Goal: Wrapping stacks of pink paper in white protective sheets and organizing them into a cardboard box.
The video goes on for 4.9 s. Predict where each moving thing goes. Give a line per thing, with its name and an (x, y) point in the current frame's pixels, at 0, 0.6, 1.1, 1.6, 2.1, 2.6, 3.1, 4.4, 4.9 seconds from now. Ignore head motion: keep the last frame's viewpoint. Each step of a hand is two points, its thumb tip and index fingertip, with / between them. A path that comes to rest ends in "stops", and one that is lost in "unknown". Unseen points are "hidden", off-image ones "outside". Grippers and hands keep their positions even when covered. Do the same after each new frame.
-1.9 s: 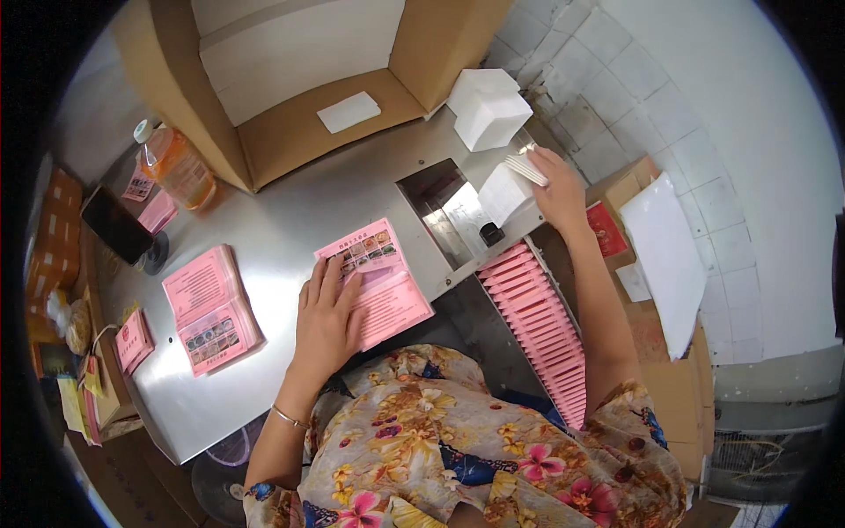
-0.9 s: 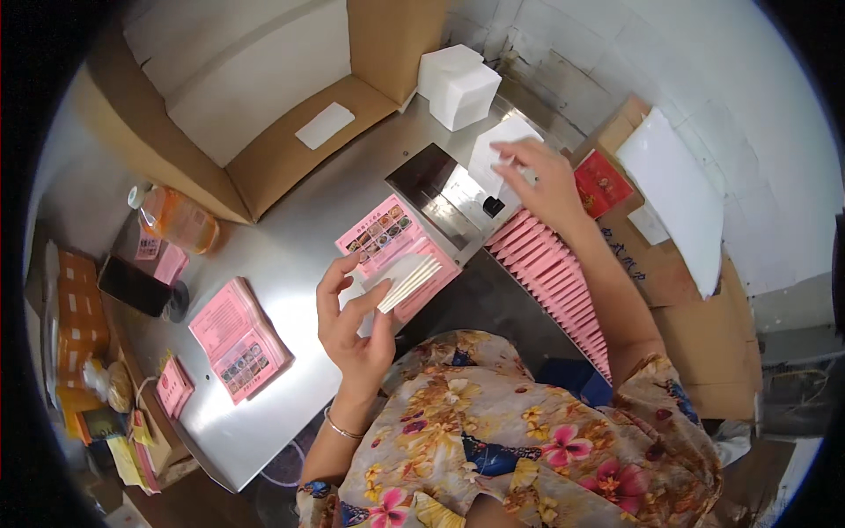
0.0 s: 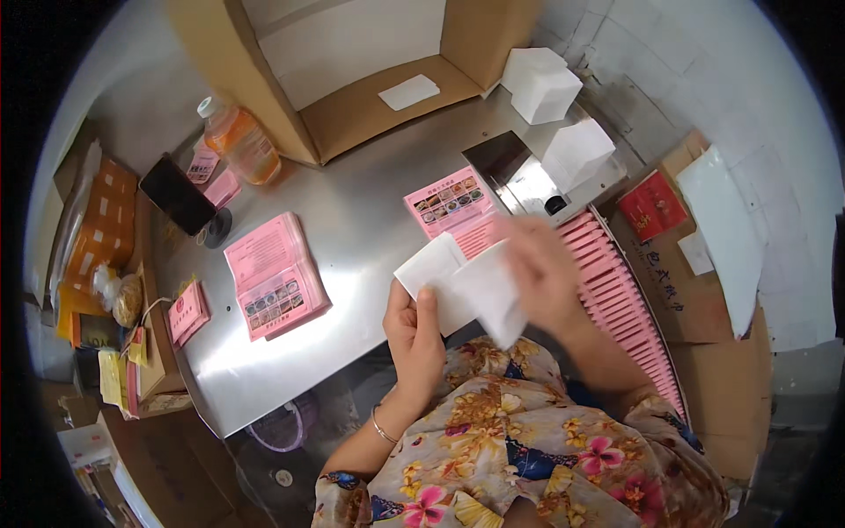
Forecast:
pink printed sleeve: (457, 219) (457, 219) (457, 219) (465, 219) (456, 225) (458, 220) (494, 196) hidden hidden
pink printed sleeve: hidden hidden hidden hidden hidden hidden (279, 270) (281, 264) (438, 257)
small bundle of white tissues: (434, 279) (468, 291) (464, 291) (541, 233) (480, 244) (461, 216) hidden hidden hidden
small bundle of white tissues: hidden hidden hidden hidden hidden hidden hidden (553, 173) (498, 208)
left hand: (424, 286)/(421, 255) (450, 314)/(454, 279) (450, 312)/(449, 283) (464, 256)/(462, 238) (454, 266)/(446, 229) (473, 266)/(457, 211) (461, 260)/(455, 229) (268, 291)/(264, 268) (438, 271)/(443, 264)
right hand: (504, 254)/(493, 228) (469, 276)/(517, 203) (472, 279)/(503, 214) (540, 236)/(529, 227) (491, 241)/(477, 220) (468, 238)/(456, 225) (509, 207)/(501, 200) (567, 182)/(553, 139) (513, 222)/(494, 190)

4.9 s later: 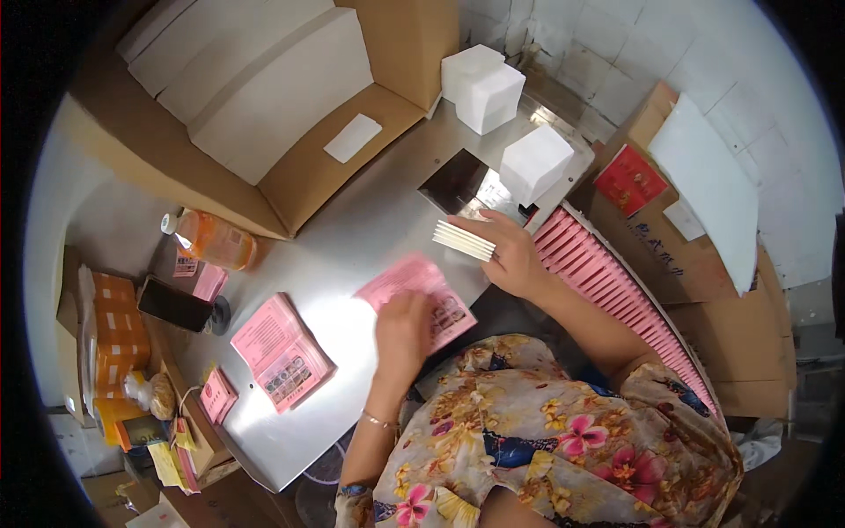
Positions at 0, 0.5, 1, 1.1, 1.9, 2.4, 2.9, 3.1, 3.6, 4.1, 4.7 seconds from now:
pink printed sleeve: (417, 302) (415, 275) (406, 265) (406, 263) (425, 297) (431, 280) (419, 248) (458, 220) (460, 213) (500, 208) hidden
pink printed sleeve: (281, 351) (281, 351) (281, 351) (281, 351) (281, 351) (281, 351) (281, 351) (281, 351) (282, 346) (312, 320) (413, 292)
small bundle of white tissues: (463, 239) (438, 318) (402, 264) hidden hidden hidden hidden hidden hidden hidden hidden
small bundle of white tissues: hidden hidden hidden hidden (531, 162) (478, 279) hidden hidden hidden hidden hidden
left hand: (422, 311)/(425, 304) (420, 309)/(408, 278) (422, 295)/(395, 259) (417, 295)/(400, 276) (433, 323)/(425, 304) (440, 309)/(420, 275) (454, 307)/(441, 261) (406, 338)/(387, 311) (291, 377)/(285, 370) (314, 344)/(310, 339) (403, 318)/(399, 298)
right hand: (482, 248)/(454, 224) (447, 323)/(423, 314) (444, 280)/(422, 270) (479, 232)/(465, 215) (524, 177)/(516, 157) (481, 274)/(459, 259) (414, 273)/(398, 259) (457, 227)/(451, 216) (482, 228)/(485, 225) (528, 178)/(525, 162) (528, 181)/(527, 162)

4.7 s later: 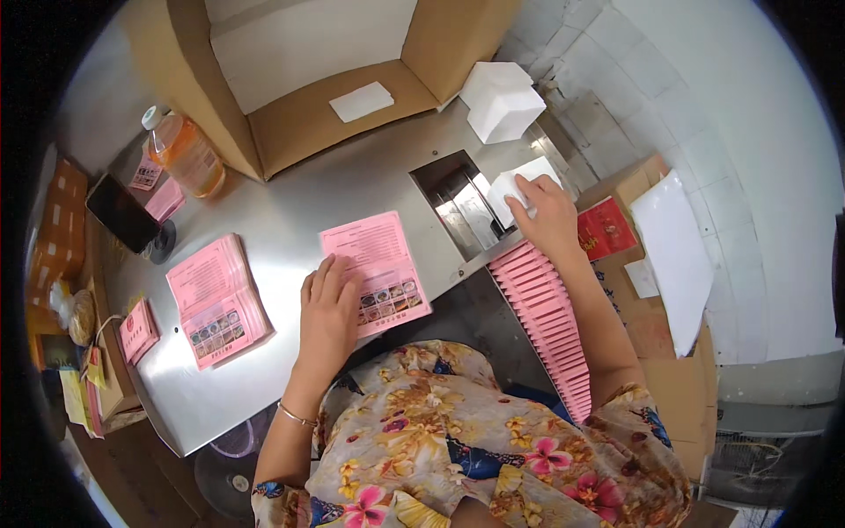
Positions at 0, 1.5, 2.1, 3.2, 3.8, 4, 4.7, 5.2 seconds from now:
pink printed sleeve: (375, 273) (375, 217) (370, 224) (371, 292) (390, 255) (394, 251) (479, 214) (479, 214)
small bundle of white tissues: (522, 185) hidden (365, 219) hidden hidden hidden hidden hidden
small bundle of white tissues: hidden hidden hidden (520, 183) (413, 260) (395, 245) hidden hidden
left hand: (353, 299)/(356, 277) (401, 272)/(376, 211) (356, 265)/(348, 235) (370, 309)/(370, 286) (391, 289)/(389, 238) (398, 287)/(396, 231) (231, 311)/(212, 276) (290, 278)/(289, 274)
right hand: (513, 200)/(517, 182) (375, 244)/(359, 219) (435, 252)/(413, 239) (526, 198)/(522, 162) (428, 274)/(396, 263) (404, 258)/(378, 247) (500, 227)/(493, 201) (510, 205)/(510, 190)

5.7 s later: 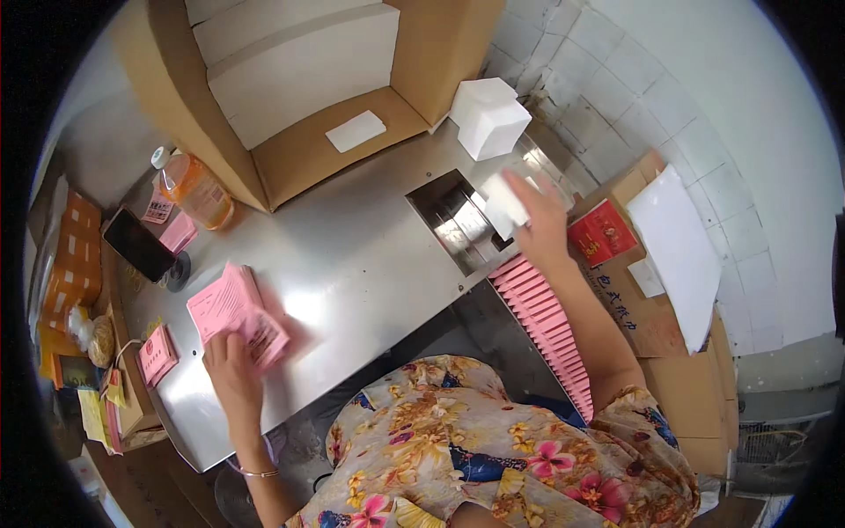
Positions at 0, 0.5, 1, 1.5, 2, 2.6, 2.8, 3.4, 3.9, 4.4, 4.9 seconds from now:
pink printed sleeve: (247, 318) (397, 300) (371, 258) (389, 260) (390, 294) (391, 282) (394, 294) (413, 269) (445, 238) (477, 223) hidden
pink printed sleeve: hidden (235, 325) (235, 325) (235, 325) (235, 325) (235, 325) (235, 325) (235, 325) (235, 325) (358, 276) (378, 292)
small bundle of white tissues: (506, 199) (449, 265) hidden hidden hidden hidden hidden hidden hidden hidden hidden
small bundle of white tissues: hidden hidden hidden (518, 203) (513, 205) (510, 202) (523, 196) (422, 263) hidden hidden hidden
left hand: (243, 350)/(240, 341) (380, 321)/(379, 295) (405, 300)/(388, 248) (402, 285)/(403, 267) (391, 314)/(389, 296) (389, 299)/(384, 288) (387, 315)/(383, 292) (417, 305)/(412, 256) (242, 339)/(227, 306) (365, 305)/(366, 293) (364, 317)/(361, 292)
right hand: (522, 214)/(506, 172) (453, 268)/(439, 240) (381, 282)/(365, 268) (506, 217)/(506, 199) (503, 215)/(502, 198) (513, 212)/(505, 189) (527, 209)/(519, 177) (418, 282)/(400, 263) (463, 246)/(453, 237) (509, 217)/(513, 197) (526, 206)/(520, 182)

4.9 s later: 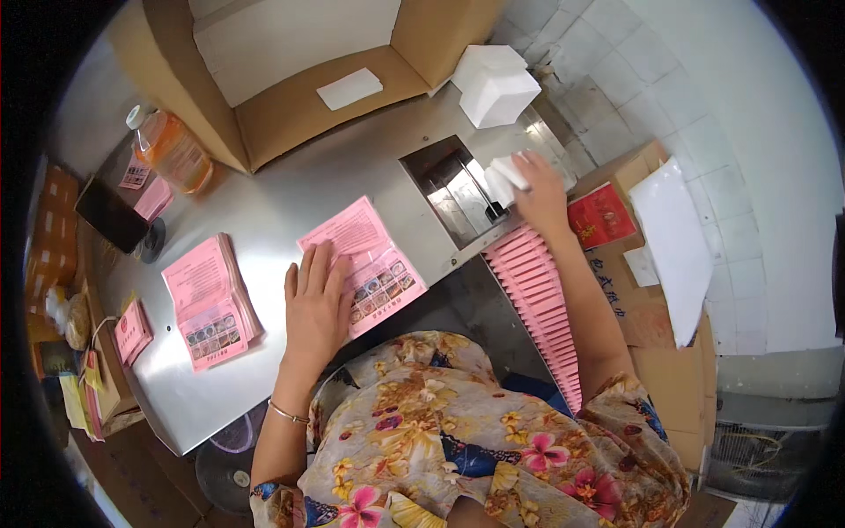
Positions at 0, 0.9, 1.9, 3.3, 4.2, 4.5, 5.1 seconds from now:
pink printed sleeve: (362, 265) (377, 225) (393, 258) (469, 195) hidden hidden hidden
pink printed sleeve: (211, 302) (211, 302) (211, 302) (370, 257) (368, 263) (374, 263) (371, 237)
small bundle of white tissues: (511, 173) (379, 222) hidden hidden hidden hidden hidden
small bundle of white tissues: hidden (517, 174) (434, 263) hidden hidden hidden hidden
small bundle of white tissues: hidden hidden (515, 173) (513, 181) (510, 178) (507, 194) hidden
left hand: (345, 291)/(344, 264) (378, 258)/(367, 218) (375, 281)/(372, 249) (373, 264)/(373, 256) (358, 282)/(357, 254) (359, 291)/(352, 257) (384, 269)/(371, 219)
right hand: (521, 180)/(517, 155) (436, 234)/(424, 214) (438, 254)/(423, 233) (504, 193)/(503, 177) (504, 194)/(503, 174) (513, 196)/(504, 167) (396, 256)/(375, 244)

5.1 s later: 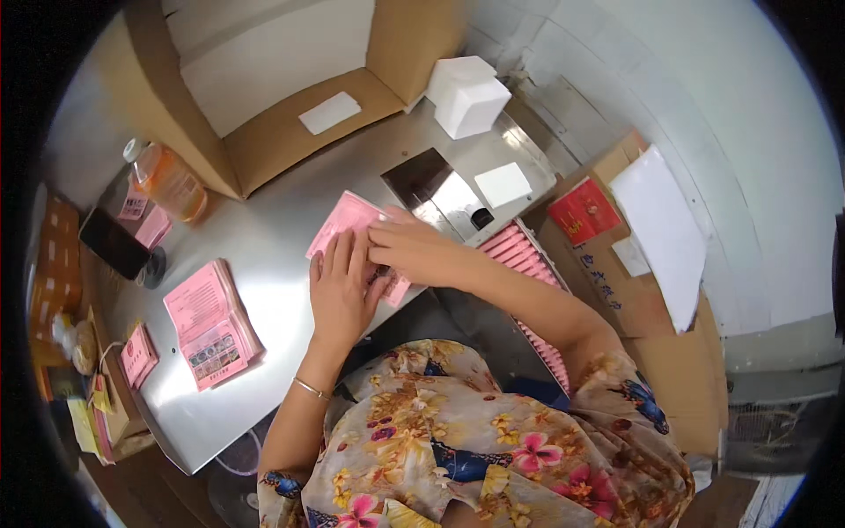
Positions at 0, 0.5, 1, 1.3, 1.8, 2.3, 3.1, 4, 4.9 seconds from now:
pink printed sleeve: (362, 248) (369, 270) (378, 281) (372, 260) (372, 226) (461, 199) hidden hidden hidden
pink printed sleeve: (211, 323) (211, 323) (211, 323) (211, 323) (211, 323) (211, 323) (211, 323) (211, 323) (359, 276)
small bundle of white tissues: (503, 183) (503, 232) (452, 243) (385, 296) hidden hidden hidden hidden hidden
tall stack of white tissues: (473, 106) (473, 106) (473, 106) (473, 106) (473, 106) (473, 106) (501, 150) (510, 155) (510, 155)
small bundle of white tissues: hidden hidden hidden hidden hidden hidden hidden (505, 135) (426, 232)
left hand: (378, 279)/(361, 231) (383, 278)/(379, 261) (368, 302)/(369, 287) (376, 303)/(366, 261) (390, 285)/(371, 232) (381, 289)/(375, 266) (378, 290)/(375, 266) (219, 307)/(215, 276) (341, 298)/(344, 272)
right hand: (389, 267)/(368, 257) (515, 235)/(491, 208) (448, 252)/(442, 222) (398, 295)/(375, 285) (386, 243)/(375, 233) (485, 161)/(468, 141) (490, 182)/(485, 153) (515, 150)/(504, 122) (438, 238)/(422, 205)

